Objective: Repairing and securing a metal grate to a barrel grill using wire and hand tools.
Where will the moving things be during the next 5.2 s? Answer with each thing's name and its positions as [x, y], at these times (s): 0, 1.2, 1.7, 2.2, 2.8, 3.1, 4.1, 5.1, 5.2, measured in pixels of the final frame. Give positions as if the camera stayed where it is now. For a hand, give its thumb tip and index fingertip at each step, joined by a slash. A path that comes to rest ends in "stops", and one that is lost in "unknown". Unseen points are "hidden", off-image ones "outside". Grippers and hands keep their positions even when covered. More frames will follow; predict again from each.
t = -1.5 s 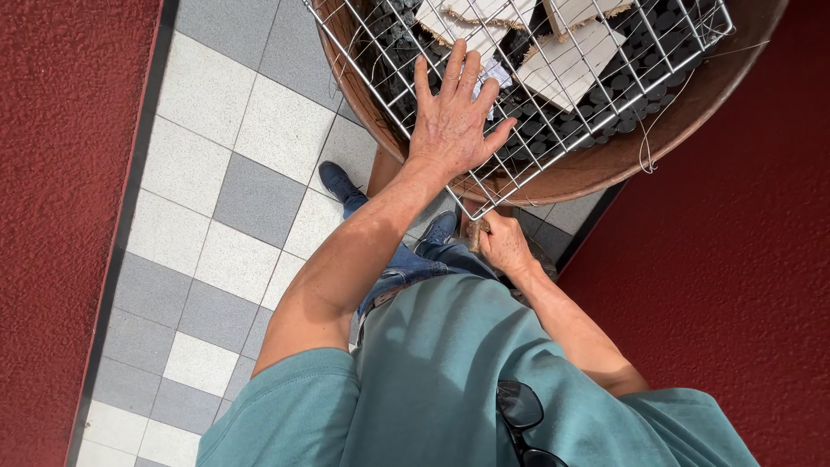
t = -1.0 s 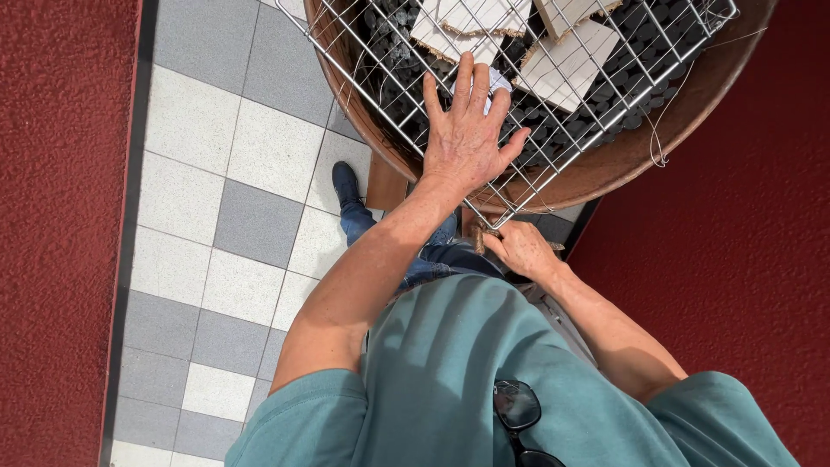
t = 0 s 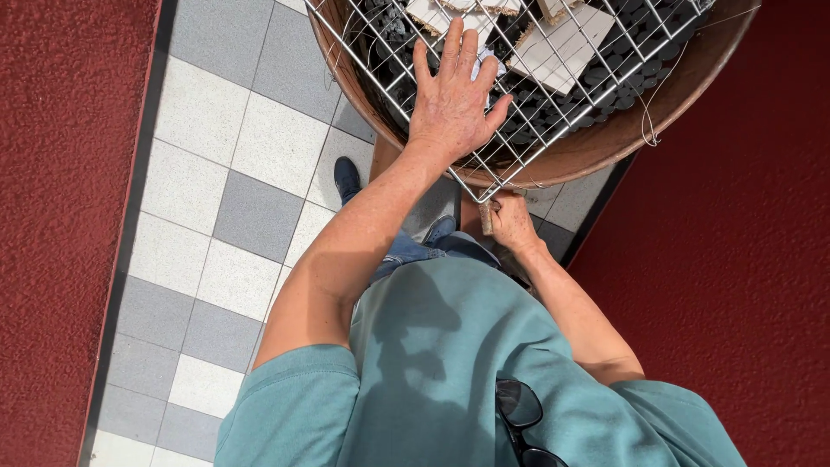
square metal wire grate: [506, 26] [518, 9] [518, 5] [518, 15] outside [513, 27] outside outside outside
rusty T-shaped rebar hammer: [488, 218] [483, 221] [487, 229] [484, 223] [487, 215] [487, 219] [492, 224] [466, 220] [473, 217]
left hand: [506, 97]/[486, 65] [498, 104]/[483, 69] [496, 103]/[484, 69] [495, 104]/[485, 68] [492, 101]/[485, 67] [492, 94]/[483, 63] [493, 100]/[493, 55] [484, 100]/[481, 68] [484, 98]/[481, 67]
right hand: [483, 204]/[483, 203] [485, 219]/[479, 208] [487, 224]/[489, 219] [472, 207]/[472, 200] [477, 209]/[482, 209] [485, 215]/[482, 207] [472, 231]/[480, 223] [476, 197]/[476, 194] [477, 196]/[476, 193]

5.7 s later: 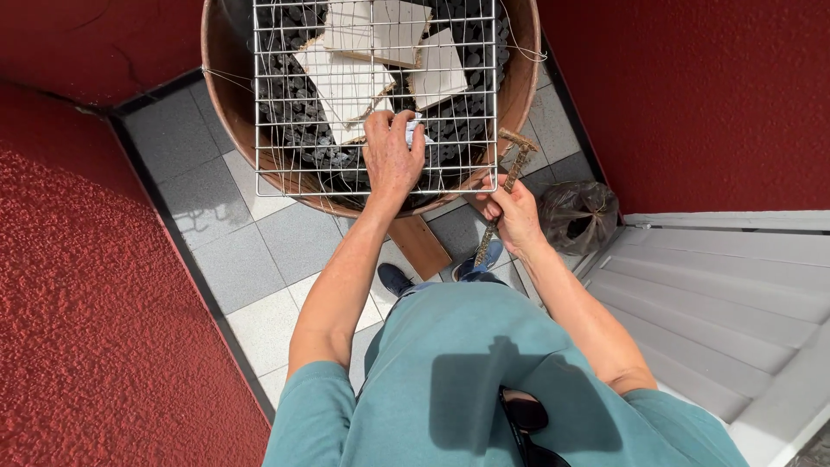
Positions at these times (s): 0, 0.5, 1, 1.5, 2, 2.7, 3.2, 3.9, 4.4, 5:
square metal wire grate: [376, 75] [377, 64] [380, 67] [358, 62] [355, 64] [355, 68] [354, 60] [342, 68] stops
rusty T-shaped rebar hammer: [501, 201] [517, 185] [518, 181] [504, 165] [512, 177] [509, 167] [494, 152] [498, 159] [493, 173] [489, 178]
left hand: [422, 127]/[411, 115] [426, 119]/[415, 106] [432, 121]/[418, 107] [412, 111]/[398, 96] [411, 112]/[398, 99] [410, 110]/[399, 102] [409, 110]/[399, 105] [393, 122]/[387, 115] [392, 114]/[389, 111] [386, 152]/[378, 132]
right hand: [492, 184]/[487, 180] [500, 179]/[500, 161] [507, 175]/[506, 160] [484, 164]/[484, 149] [494, 171]/[494, 147] [489, 152]/[487, 156] [478, 152]/[487, 155] [478, 153]/[483, 144] [464, 159]/[472, 150] [464, 172]/[466, 168]

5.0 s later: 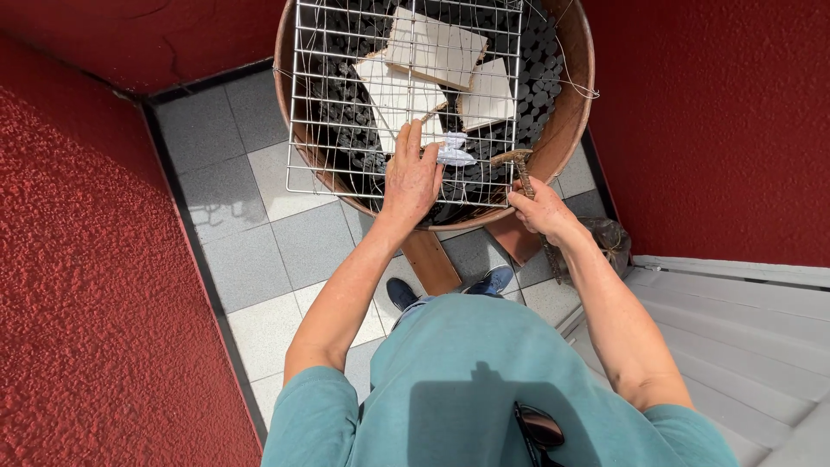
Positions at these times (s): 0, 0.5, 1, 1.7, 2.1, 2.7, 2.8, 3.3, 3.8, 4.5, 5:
square metal wire grate: [406, 91] [403, 95] [402, 96] [407, 99] [413, 94] [428, 83] [427, 82] [423, 91] [421, 87] [427, 70] [463, 63]
rusty T-shaped rebar hammer: [533, 205] [532, 210] [539, 207] [543, 206] [542, 204] [542, 185] [542, 183] [535, 205] [540, 218] [631, 218] [596, 136]
left hand: [437, 170]/[433, 150] [414, 207]/[405, 178] [414, 193]/[406, 179] [414, 190]/[407, 179] [424, 190]/[418, 178] [434, 184]/[431, 173] [435, 182]/[430, 170] [428, 189]/[423, 175] [426, 185]/[420, 173] [435, 177]/[423, 167] [465, 175]/[458, 160]
right hand: [510, 197]/[510, 194] [507, 200]/[511, 197] [517, 195]/[519, 177] [520, 195]/[507, 191] [517, 185]/[511, 188] [529, 176]/[527, 178] [529, 174]/[527, 178] [524, 184]/[521, 187] [538, 204]/[543, 182] [630, 202]/[619, 193] [580, 135]/[582, 119]

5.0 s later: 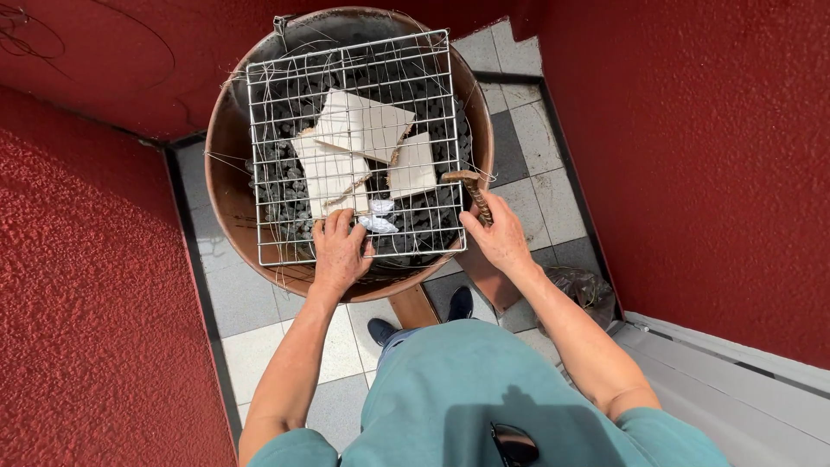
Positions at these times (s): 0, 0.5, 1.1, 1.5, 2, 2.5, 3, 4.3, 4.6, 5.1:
square metal wire grate: [354, 149] [358, 158] [363, 160] [348, 159] [340, 156] [340, 158] [341, 161] [333, 168] [336, 166] [341, 171]
rusty T-shaped rebar hammer: [486, 218] [479, 208] [477, 193] [480, 184] [471, 181] [469, 181] [471, 177] [473, 177] [473, 175] [477, 169]
left hand: [367, 247]/[359, 234] [358, 251]/[358, 236] [283, 209]/[259, 201] [250, 213]/[251, 215] [247, 216]/[245, 215] [248, 217]/[248, 217] [248, 219]/[242, 214] stops
right hand: [466, 217]/[476, 199] [457, 210]/[465, 183] [457, 209]/[466, 181] [456, 197]/[463, 185] [452, 194]/[460, 176] [450, 192]/[459, 177] [448, 194]/[457, 183] [455, 188]/[464, 187] stops

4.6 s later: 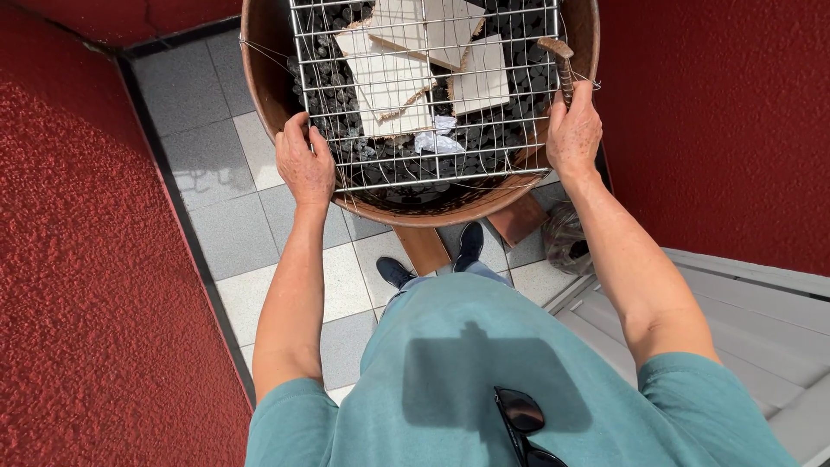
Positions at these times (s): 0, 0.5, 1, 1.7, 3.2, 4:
rusty T-shaped rebar hammer: [567, 86] [571, 79] [565, 83] [610, 119] [486, 141] [477, 130]
left hand: [312, 129]/[304, 117] [313, 129]/[303, 116] [315, 130]/[305, 116] [311, 130]/[304, 116] [391, 175]/[381, 156] [381, 161]/[374, 146]
right hand: [560, 97]/[567, 94] [562, 93]/[567, 94] [560, 95]/[570, 91] [602, 122]/[607, 106] [460, 153]/[448, 134] [444, 448]/[450, 438]

